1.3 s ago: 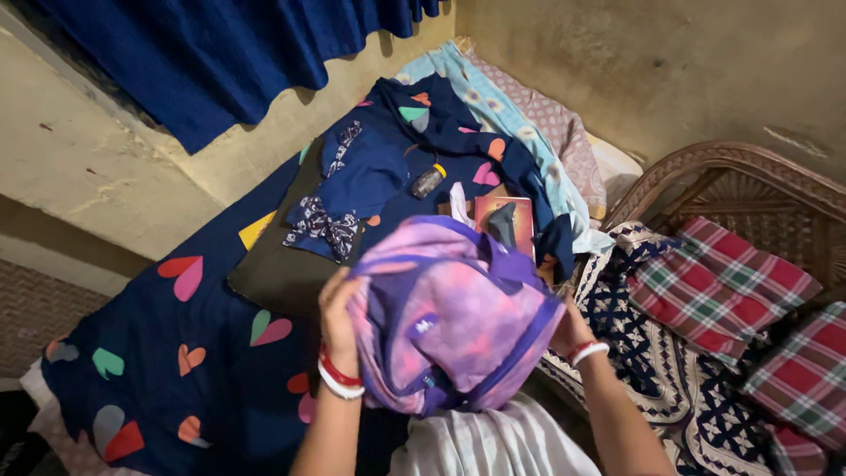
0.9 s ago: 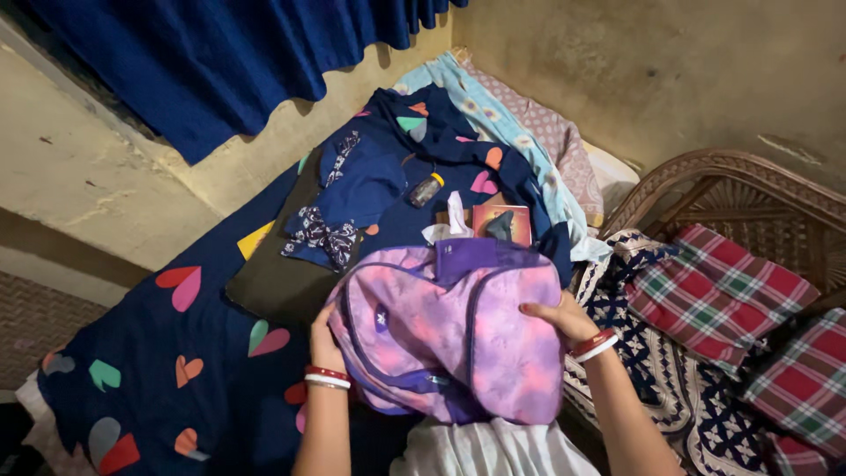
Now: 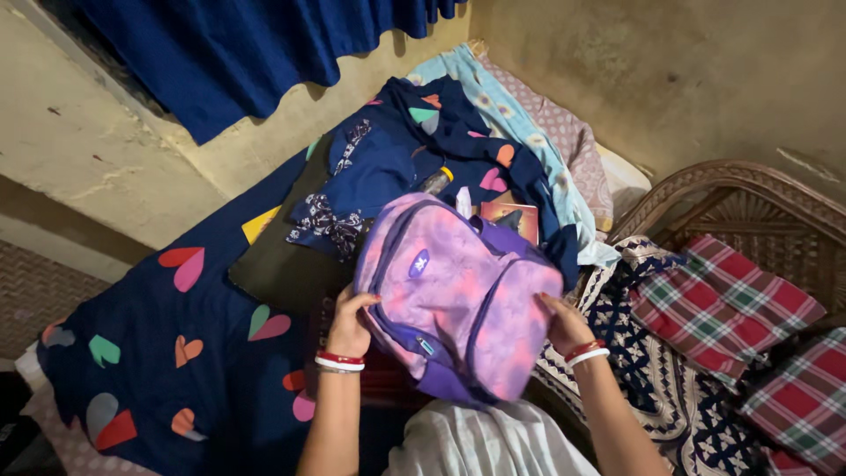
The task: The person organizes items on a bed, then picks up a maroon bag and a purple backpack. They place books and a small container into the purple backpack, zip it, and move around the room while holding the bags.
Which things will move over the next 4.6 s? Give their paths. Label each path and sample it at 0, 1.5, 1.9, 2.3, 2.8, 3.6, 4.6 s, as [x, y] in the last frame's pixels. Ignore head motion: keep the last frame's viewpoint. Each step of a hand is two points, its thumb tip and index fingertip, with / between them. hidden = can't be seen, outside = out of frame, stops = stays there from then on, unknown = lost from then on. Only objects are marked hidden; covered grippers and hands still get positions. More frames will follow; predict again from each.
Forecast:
purple and pink backpack: [456, 301] [446, 298] [459, 306] [474, 309] [464, 306] [488, 312] [477, 315]
left hand: [375, 297]/[376, 282] [434, 282]/[422, 262] [460, 304]/[446, 269] [470, 332]/[452, 282] [447, 310]/[434, 281] [480, 314]/[469, 291] [479, 321]/[468, 290]
right hand: [542, 298]/[537, 294] [465, 351]/[464, 340] [483, 299]/[486, 293] [503, 242]/[504, 236] [510, 371]/[496, 350] [472, 298]/[470, 280] [599, 360]/[586, 366]

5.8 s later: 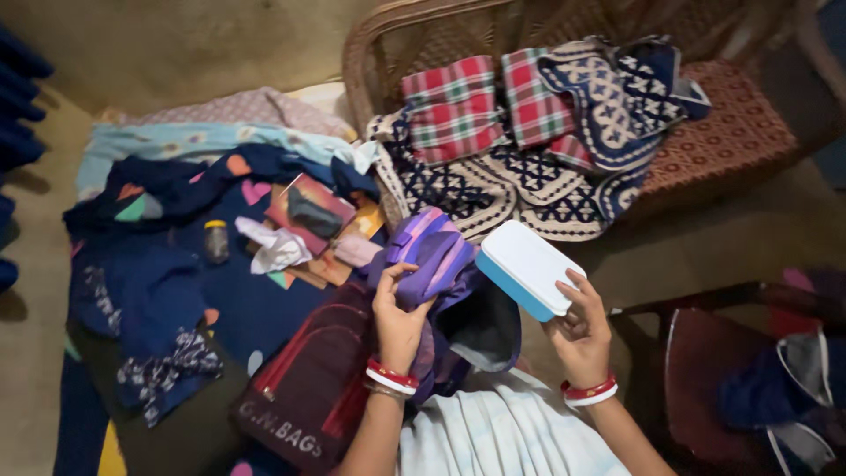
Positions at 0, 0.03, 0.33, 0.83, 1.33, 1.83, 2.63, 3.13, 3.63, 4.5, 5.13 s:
purple and pink backpack: [439, 297] [445, 298] [499, 311] [698, 398] outside outside outside outside outside outside outside
blue lunch box with white lid: [529, 270] [534, 272] [592, 297] [816, 442] outside outside outside outside outside outside outside
left hand: [439, 295]/[416, 267] [445, 298]/[422, 268] [507, 317]/[488, 286] [704, 400]/[699, 361] outside outside outside outside outside outside outside
right hand: [545, 320]/[558, 285] [549, 325]/[563, 290] [606, 356]/[623, 328] outside outside outside outside outside outside outside outside

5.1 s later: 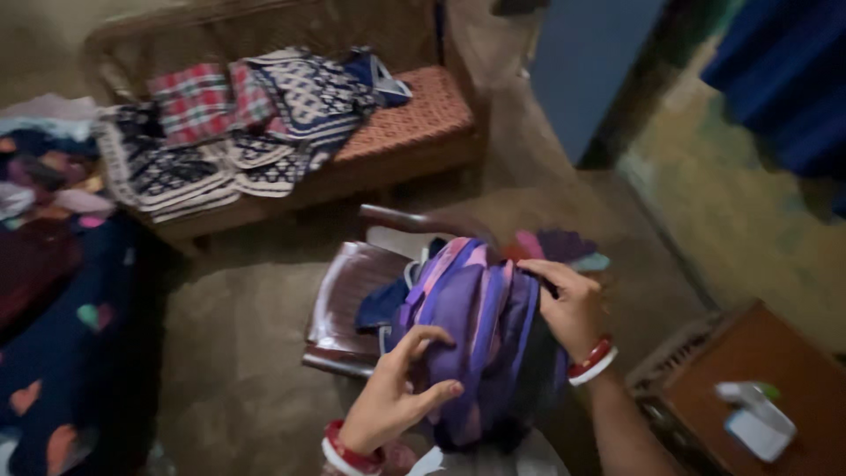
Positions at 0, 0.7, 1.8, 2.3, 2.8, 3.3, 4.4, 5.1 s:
purple and pink backpack: [478, 341] [331, 305] [257, 314] [170, 363] [70, 383] [37, 309] outside outside
left hand: [457, 392]/[445, 347] [299, 278]/[298, 242] [243, 290]/[229, 283] [162, 348]/[146, 341] [114, 380]/[92, 393] [63, 307]/[56, 322] outside outside
right hand: [536, 279]/[526, 261] [354, 248]/[340, 241] [263, 267]/[246, 260] [193, 272]/[177, 269] [96, 316]/[80, 315] [51, 291]/[22, 294] [52, 180]/[68, 200] outside

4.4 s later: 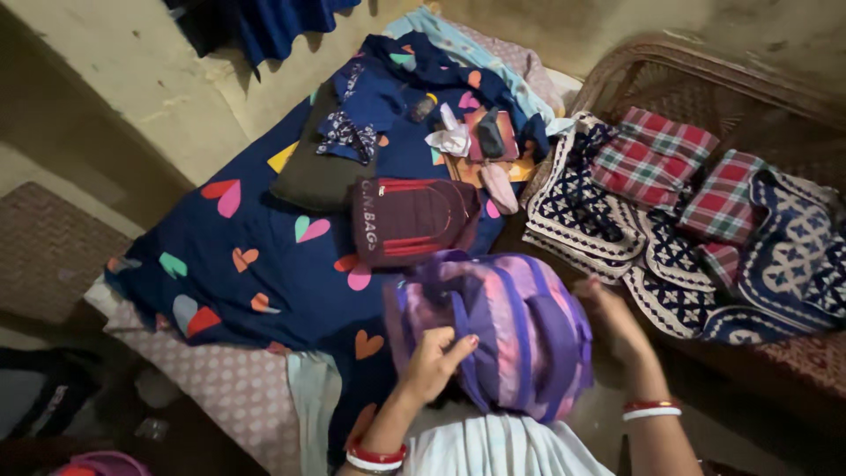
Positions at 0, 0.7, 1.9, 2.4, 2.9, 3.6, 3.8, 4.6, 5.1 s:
purple and pink backpack: [492, 333] [437, 292] [441, 343] [416, 282] [390, 204] [425, 210] [430, 213] [408, 222] [326, 245]
maroon bag with lettering: [415, 221] [415, 221] [415, 221] [415, 221] hidden hidden hidden hidden [362, 217]
left hand: [474, 340]/[461, 360] [459, 280]/[466, 274] [396, 335]/[395, 343] [335, 268]/[352, 267] [335, 200]/[331, 187] [433, 190]/[429, 182] [439, 188]/[438, 179] [436, 215]/[430, 212] [349, 254]/[329, 250]
right hand: [592, 281]/[568, 287] [462, 286]/[478, 246] [468, 334]/[458, 289] [442, 268]/[452, 230] [476, 198]/[476, 188] [481, 208]/[489, 204] [478, 210]/[490, 212] [462, 226]/[470, 215] [358, 255]/[387, 227]

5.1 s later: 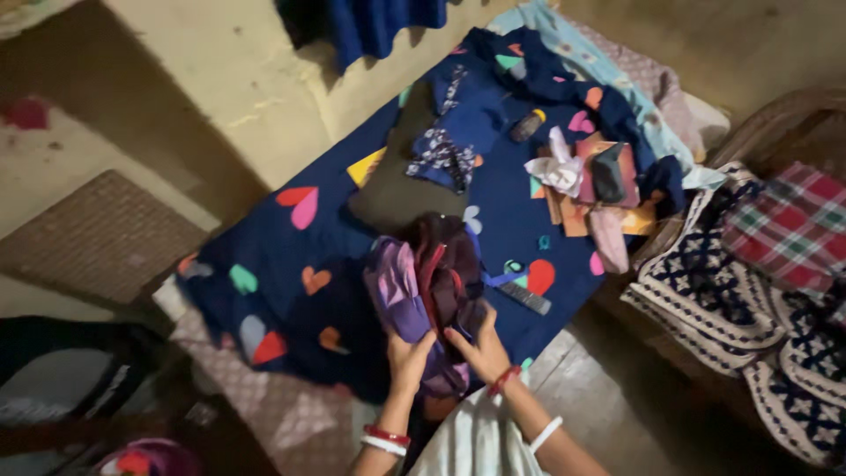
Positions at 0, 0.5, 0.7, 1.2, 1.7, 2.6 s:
purple and pink backpack: [407, 311] [389, 338] [380, 361] outside outside outside
maroon bag with lettering: [449, 278] [415, 319] [425, 379] outside outside outside
left hand: [434, 329]/[409, 314] [406, 384]/[392, 365] [378, 397]/[359, 374] outside outside outside
right hand: [447, 338]/[480, 302] [436, 367]/[458, 327] [478, 357]/[498, 321] outside/[514, 466] outside outside

